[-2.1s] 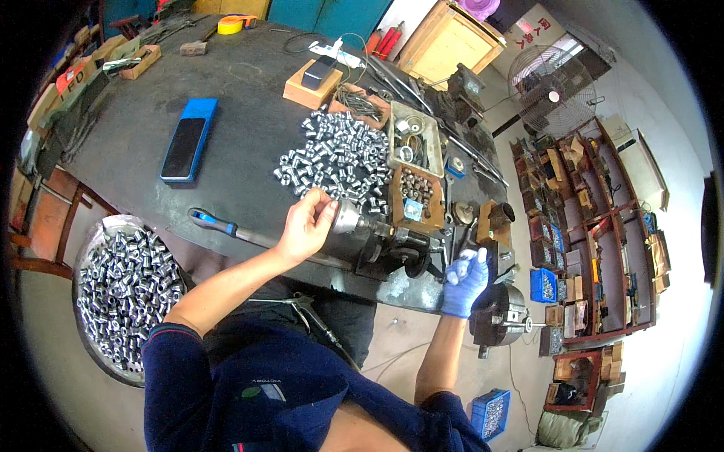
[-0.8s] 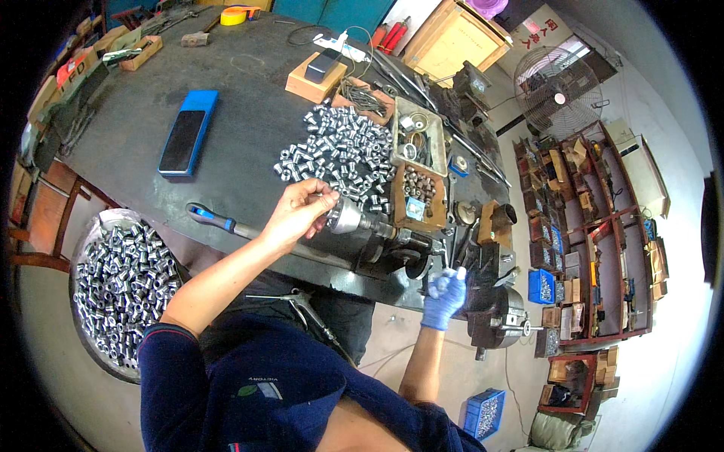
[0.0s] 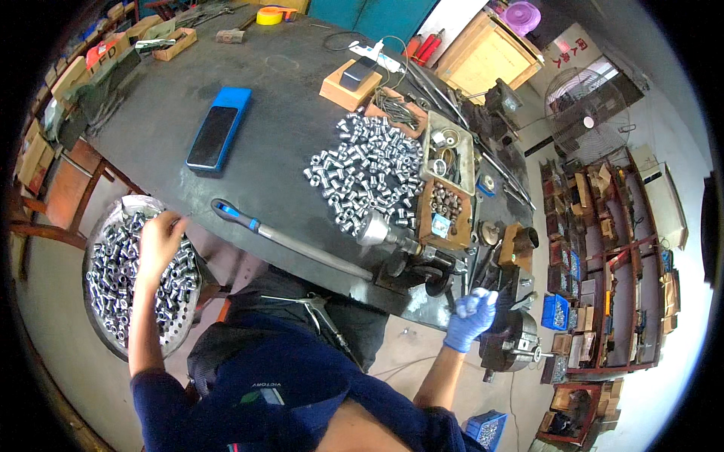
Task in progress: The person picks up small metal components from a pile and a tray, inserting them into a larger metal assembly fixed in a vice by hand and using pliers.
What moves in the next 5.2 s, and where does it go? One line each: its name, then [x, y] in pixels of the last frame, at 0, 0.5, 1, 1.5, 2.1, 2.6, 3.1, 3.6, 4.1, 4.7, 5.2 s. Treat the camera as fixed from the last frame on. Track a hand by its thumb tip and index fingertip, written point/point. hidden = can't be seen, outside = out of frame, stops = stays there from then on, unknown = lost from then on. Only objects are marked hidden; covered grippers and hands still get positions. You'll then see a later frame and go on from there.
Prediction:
metal crank handle: [468, 294] [455, 279] [453, 281] [457, 287] [488, 280] [466, 258] [460, 266] [489, 279] [477, 239] [458, 288] [452, 285]
small silver metal fitting: hidden [303, 173] [351, 205] [358, 218] [361, 223] [366, 223] [362, 220] [357, 223] [325, 220] hidden hidden
left hand: [186, 220]/[180, 218] [306, 179]/[302, 175] [346, 216]/[354, 206] [356, 221]/[363, 216] [359, 229]/[366, 217] [361, 229]/[365, 217] [361, 225]/[362, 221] [362, 211]/[356, 230] [323, 221]/[324, 216] [282, 196]/[273, 187] [312, 196]/[311, 189]
right hand: [497, 295]/[480, 292] [469, 275]/[461, 273] [470, 278]/[461, 277] [474, 283]/[460, 285] [511, 279]/[491, 281] [477, 246]/[467, 249] [467, 257]/[460, 257] [513, 279]/[498, 277] [496, 235]/[484, 241] [476, 287]/[463, 288] [473, 286]/[458, 285]

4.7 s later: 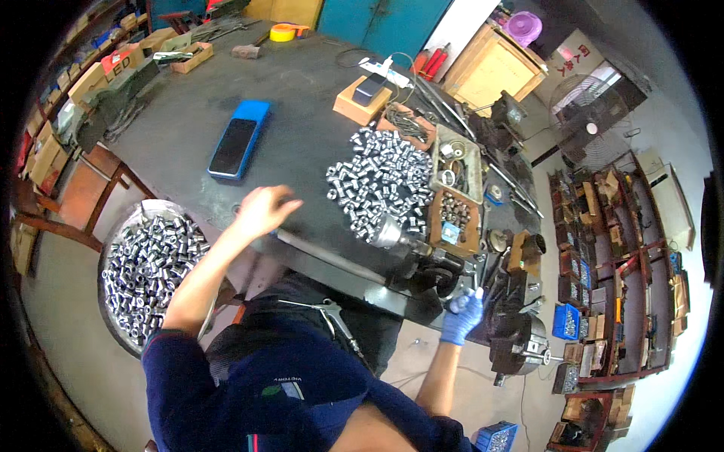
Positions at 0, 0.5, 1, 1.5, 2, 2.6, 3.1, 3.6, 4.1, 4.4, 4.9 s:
metal crank handle: [467, 293] [461, 289] [464, 290] [467, 292] [493, 247] [464, 284] [501, 259] [475, 251] [476, 296] [466, 281] [465, 280]
small silver metal fitting: hidden [330, 192] [331, 213] [374, 222] [372, 228] [374, 226] [373, 223] [359, 221] hidden hidden hidden
left hand: [298, 205]/[289, 197] [325, 206]/[324, 199] [330, 220]/[329, 214] [371, 228]/[375, 221] [371, 233]/[377, 223] [372, 232]/[374, 226] [372, 215]/[362, 235] [356, 215]/[355, 219] [216, 224]/[209, 222] [339, 205]/[342, 192] [331, 213]/[335, 202]
right hand: [485, 291]/[472, 293] [481, 290]/[467, 289] [484, 288]/[469, 289] [486, 289]/[471, 291] [512, 243]/[504, 242] [475, 276]/[468, 276] [521, 257]/[508, 258] [487, 244]/[480, 247] [497, 296]/[482, 294] [481, 276]/[473, 275] [481, 274]/[469, 264]

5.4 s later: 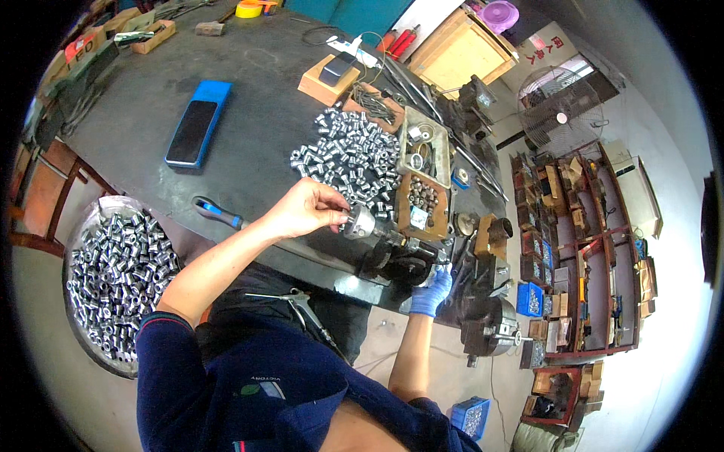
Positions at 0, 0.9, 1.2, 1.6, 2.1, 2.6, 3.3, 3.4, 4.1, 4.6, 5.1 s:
metal crank handle: [437, 269] [441, 248] [438, 256] [473, 246] [444, 237] [452, 284] [434, 275] [435, 274] [444, 279] [449, 228] [428, 259]
small silver metal fitting: hidden hidden hidden hidden hidden hidden [303, 188] [301, 187] [346, 216] [319, 207] [322, 205]
left hand: [344, 222]/[348, 214] [346, 224]/[351, 214] [346, 221]/[349, 215] [348, 211]/[344, 218] [332, 208]/[331, 210] [186, 219]/[180, 211] [303, 194]/[305, 182] [302, 194]/[304, 182] [341, 223]/[350, 214] [320, 218]/[326, 204] [323, 213]/[324, 200]
right hand: [450, 266]/[441, 255] [456, 239]/[442, 237] [444, 243]/[433, 239] [494, 246]/[478, 244] [458, 231]/[449, 235] [473, 287]/[458, 284] [450, 274]/[437, 274] [450, 273]/[438, 273] [463, 280]/[448, 280] [466, 230]/[457, 230] [433, 254]/[423, 256]

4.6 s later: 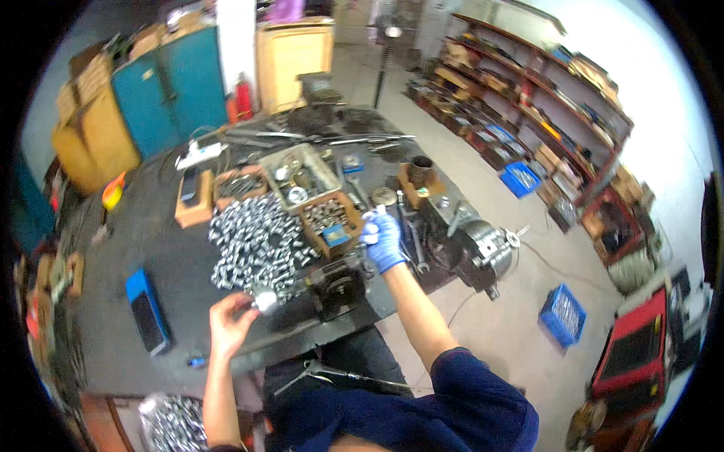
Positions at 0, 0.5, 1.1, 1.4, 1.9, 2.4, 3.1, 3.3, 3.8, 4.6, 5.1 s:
metal crank handle: [369, 220] [378, 257] [402, 245] [363, 237] [405, 264] [385, 250] [393, 259] [392, 259] [404, 254] [402, 253] [379, 213]
small silver metal fitting: [250, 305] [250, 303] [246, 302] [243, 303] [175, 407] hidden hidden hidden hidden hidden hidden
small silver metal fitting: hidden hidden hidden hidden hidden [229, 271] [256, 293] [266, 298] stops
left hand: [258, 311]/[253, 299] [254, 307]/[250, 297] [244, 303]/[246, 298] [239, 305]/[239, 299] [178, 406]/[177, 407] [234, 276]/[230, 277] [261, 300]/[261, 293] [266, 306]/[265, 293] [267, 300]/[269, 293] [266, 296]/[270, 292] [269, 302]/[266, 296]
right hand: [383, 208]/[376, 216] [378, 249]/[372, 258] [407, 243]/[394, 250] [365, 230]/[362, 241] [422, 253]/[408, 261] [391, 243]/[385, 248] [401, 249]/[394, 257] [402, 248]/[395, 257] [423, 239]/[407, 252] [419, 240]/[406, 253] [392, 194]/[379, 208]

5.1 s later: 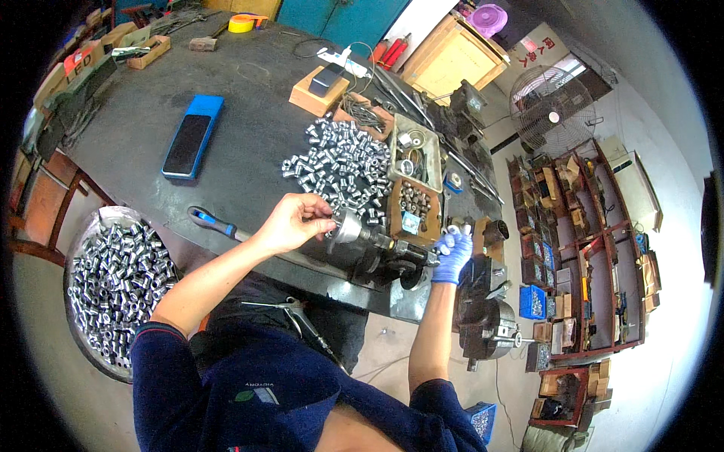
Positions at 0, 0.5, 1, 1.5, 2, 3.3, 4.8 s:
metal crank handle: [451, 233] [439, 278] [440, 235] [434, 275] [466, 251] [431, 278] [457, 237]
small silver metal fitting: [335, 220] [334, 224] [336, 220] [331, 222] [188, 238] hidden hidden
left hand: [330, 226]/[331, 218] [331, 231]/[335, 220] [337, 213]/[333, 219] [334, 214]/[332, 218] [187, 231]/[185, 233] [327, 222]/[331, 216] [331, 231]/[339, 219]
right hand: [472, 228]/[456, 230] [458, 277]/[440, 279] [453, 225]/[442, 231] [450, 276]/[438, 277] [489, 254]/[473, 250] [447, 275]/[435, 275] [480, 234]/[465, 234]

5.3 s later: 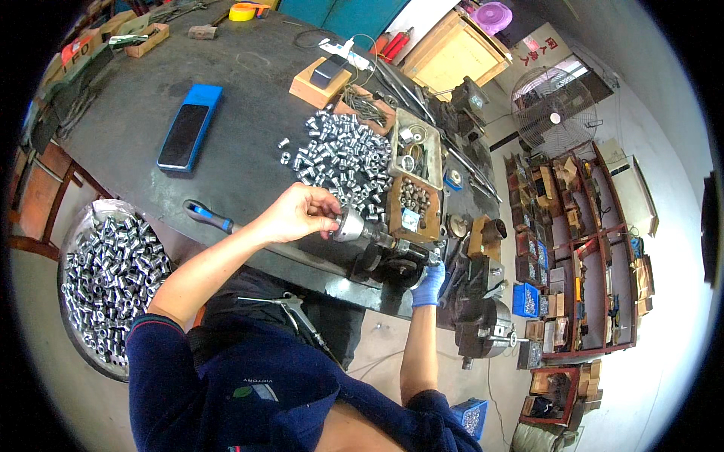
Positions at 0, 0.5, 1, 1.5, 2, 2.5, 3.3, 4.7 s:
metal crank handle: [432, 260] [468, 254] [440, 244] [451, 289] [430, 280] [432, 278] [463, 268] [461, 277]
small silver metal fitting: [337, 219] [335, 219] [330, 218] [97, 268] hidden hidden hidden hidden
small silver metal fitting: [285, 158] [285, 158] [285, 158] [285, 158] [285, 158] [313, 203] [335, 220] [340, 218]
left hand: [334, 227]/[338, 218] [335, 213]/[335, 215] [330, 207]/[332, 209] [100, 268]/[96, 268] [279, 165]/[274, 156] [308, 207]/[311, 199] [330, 227]/[338, 216] [343, 208]/[340, 218]
right hand: [435, 249]/[427, 244] [491, 255]/[474, 253] [453, 235]/[444, 238] [476, 288]/[457, 283] [448, 277]/[434, 275] [448, 275]/[434, 274] [487, 269]/[465, 268] [481, 282]/[464, 278]

